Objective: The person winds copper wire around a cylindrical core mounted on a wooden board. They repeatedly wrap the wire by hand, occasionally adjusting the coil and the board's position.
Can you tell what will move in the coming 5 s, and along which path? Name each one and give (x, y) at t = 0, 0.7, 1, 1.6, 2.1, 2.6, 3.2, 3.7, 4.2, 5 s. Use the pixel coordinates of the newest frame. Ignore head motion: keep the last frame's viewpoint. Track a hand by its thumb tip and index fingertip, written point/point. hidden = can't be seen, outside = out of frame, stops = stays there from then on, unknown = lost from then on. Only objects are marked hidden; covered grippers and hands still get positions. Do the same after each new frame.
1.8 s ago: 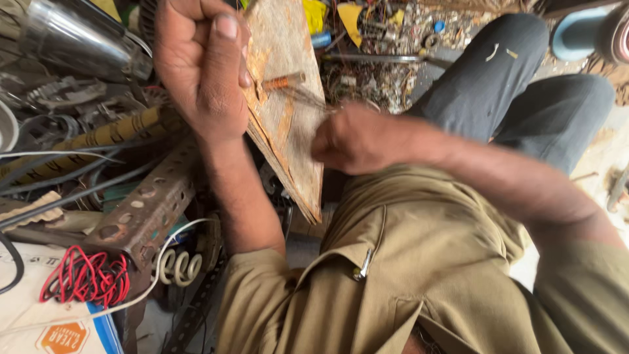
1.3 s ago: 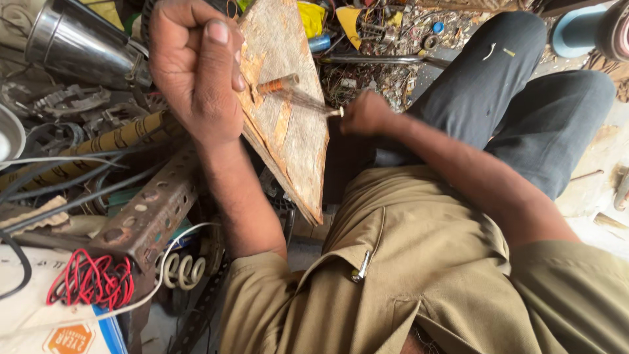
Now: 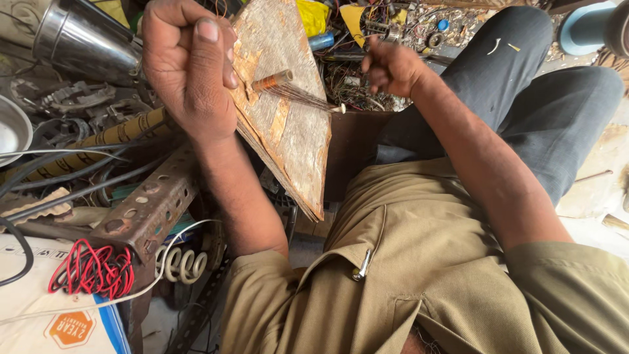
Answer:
triangular plywood board with pegs: (284, 108) (282, 105) (285, 108) (279, 105) (296, 126) (288, 106) (290, 108) (304, 57) (312, 99) (270, 76)
copper wire coil: (299, 95) (298, 95) (301, 94) (296, 92) (302, 100) (305, 98) (303, 103) (299, 97) (295, 91) (293, 81)
left hand: (202, 24)/(212, 25) (197, 19)/(207, 20) (204, 19)/(214, 20) (195, 25)/(206, 25) (226, 23)/(233, 26) (213, 24)/(219, 25) (218, 30)/(222, 33) (219, 19)/(218, 27) (219, 8)/(219, 25) (208, 1)/(213, 5)
right hand: (373, 33)/(369, 66) (353, 115)/(355, 109) (343, 151)/(346, 145) (336, 96)/(345, 97) (302, 77)/(307, 76) (347, 127)/(351, 120) (326, 94)/(332, 89) (276, 134)/(282, 133) (345, 106)/(349, 103) (335, 95)/(335, 91)

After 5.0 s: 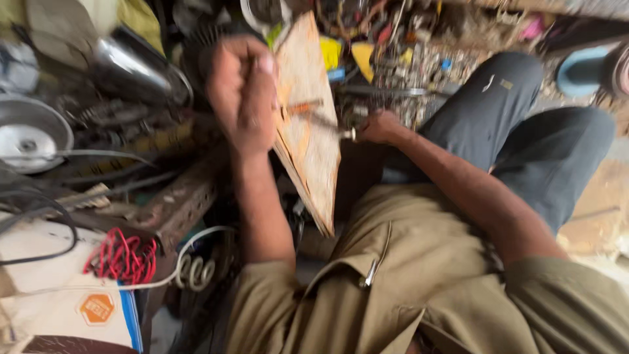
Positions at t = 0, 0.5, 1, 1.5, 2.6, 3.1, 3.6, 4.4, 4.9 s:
triangular plywood board with pegs: (308, 123) (307, 141) (298, 139) (299, 139) (305, 139) (299, 138) (302, 135) (306, 137) (309, 136)
copper wire coil: (319, 121) (320, 133) (313, 128) (317, 127) (321, 131) (299, 119) (319, 126) stops
left hand: (262, 66)/(265, 67) (265, 80)/(268, 81) (250, 83)/(255, 84) (245, 79)/(252, 80) (261, 77)/(265, 76) (256, 75)/(263, 80) (249, 73)/(255, 75) (248, 73)/(254, 71) (258, 74)/(263, 73)
right hand: (355, 131)/(355, 127) (323, 76)/(323, 73) (343, 175)/(351, 178) (357, 152)/(362, 147) (330, 86)/(340, 84) (335, 141)/(331, 138) (355, 163)/(362, 161) (357, 153)/(361, 152) unknown

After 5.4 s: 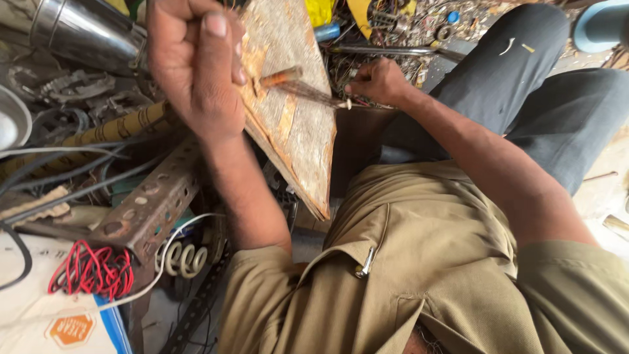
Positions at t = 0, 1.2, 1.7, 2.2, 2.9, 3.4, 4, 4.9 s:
triangular plywood board with pegs: (291, 104) (278, 118) (282, 104) (281, 108) (284, 113) (279, 114) stops
copper wire coil: (307, 91) (302, 97) (304, 80) (304, 88) (311, 89) (306, 87) (301, 80) (310, 87)
left hand: (209, 18)/(221, 18) (210, 29)/(223, 22) (205, 18)/(220, 23) (196, 22)/(207, 19) (211, 24)/(211, 0) (204, 24)/(209, 7) (181, 17)/(197, 15) (207, 28)/(213, 10)
right hand: (351, 90)/(359, 90) (354, 145)/(361, 140) (342, 83)/(347, 79) (383, 29)/(385, 42) (355, 112)/(361, 105) (382, 69)/(386, 71) (363, 111)/(366, 104) (348, 96)/(358, 90)

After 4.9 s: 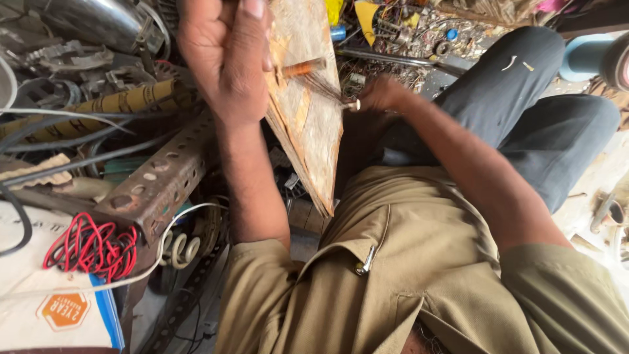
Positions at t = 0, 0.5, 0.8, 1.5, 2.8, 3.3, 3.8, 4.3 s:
triangular plywood board with pegs: (305, 96) (315, 103) (300, 100) (295, 103) (315, 98) (310, 96) (314, 102) (348, 123)
copper wire coil: (320, 87) (326, 92) (319, 88) (315, 88) (329, 89) (324, 82) (321, 96) (349, 105)
left hand: (252, 7)/outside (270, 8)/(278, 10) (246, 8)/(262, 10) (242, 9)/(256, 5) (273, 6)/(280, 2) outside/(271, 11) (259, 4)/(267, 8) (297, 7)/(292, 12)
right hand: (349, 103)/(359, 99) (326, 17)/(333, 12) (351, 118)/(360, 113) (351, 101)/(354, 97) unknown

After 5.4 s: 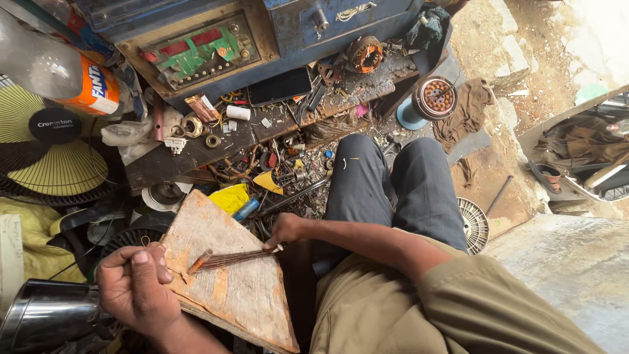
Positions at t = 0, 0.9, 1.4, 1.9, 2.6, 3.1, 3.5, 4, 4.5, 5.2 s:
triangular plywood board with pegs: (228, 271) (228, 271) (233, 266) (212, 252) (224, 261) (213, 273) (201, 282) (209, 278) (209, 266) (226, 284)
copper wire coil: (232, 259) (231, 259) (237, 255) (214, 259) (229, 255) (231, 261) (236, 259) (236, 257) (221, 252) (232, 264)
left hand: (143, 254)/(147, 257) (134, 255)/(140, 262) (145, 251)/(151, 260) (132, 255)/(137, 258) (133, 257)/(136, 260) (158, 256)/(163, 255) (135, 266)/(142, 262) (149, 261)/(154, 258) (120, 256)/(123, 260) (141, 263)/(145, 266)
right hand: (265, 249)/(275, 245) (278, 276)/(285, 272) (242, 235)/(251, 233) (233, 305)/(234, 298) (291, 248)/(292, 244) (217, 223)/(224, 219) (298, 254)/(298, 246) (226, 211)/(227, 210) (271, 285)/(277, 279) (285, 273)/(294, 264)

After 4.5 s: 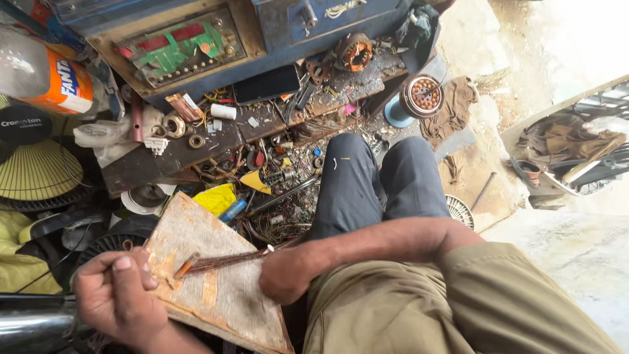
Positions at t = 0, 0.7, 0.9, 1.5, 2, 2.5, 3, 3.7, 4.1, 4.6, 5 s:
triangular plywood board with pegs: (214, 272) (231, 291) (231, 285) (235, 289) (232, 294) (230, 290) (224, 268) (207, 299) (202, 299) stops
copper wire coil: (224, 261) (233, 275) (233, 271) (235, 274) (231, 274) (230, 273) (234, 257) (226, 268) (219, 274) (224, 264) (219, 265)
left hand: (128, 262)/(131, 266) (149, 269)/(151, 273) (160, 268)/(162, 269) (149, 267)/(152, 270) (144, 268)/(145, 272) (138, 273)/(142, 276) (142, 251)/(142, 247) (139, 277)/(158, 281) (141, 278)/(156, 274) (126, 286)/(136, 289) (123, 289)/(140, 296)
right hand: (272, 296)/(278, 289) (283, 286)/(292, 277) (260, 310)/(270, 304) (268, 266)/(276, 260) (275, 257)/(281, 260) (275, 254)/(274, 250) (285, 263)/(277, 255) (280, 278)/(280, 267) (190, 243)/(189, 246) (273, 250)/(276, 242) (274, 235)/(279, 234)

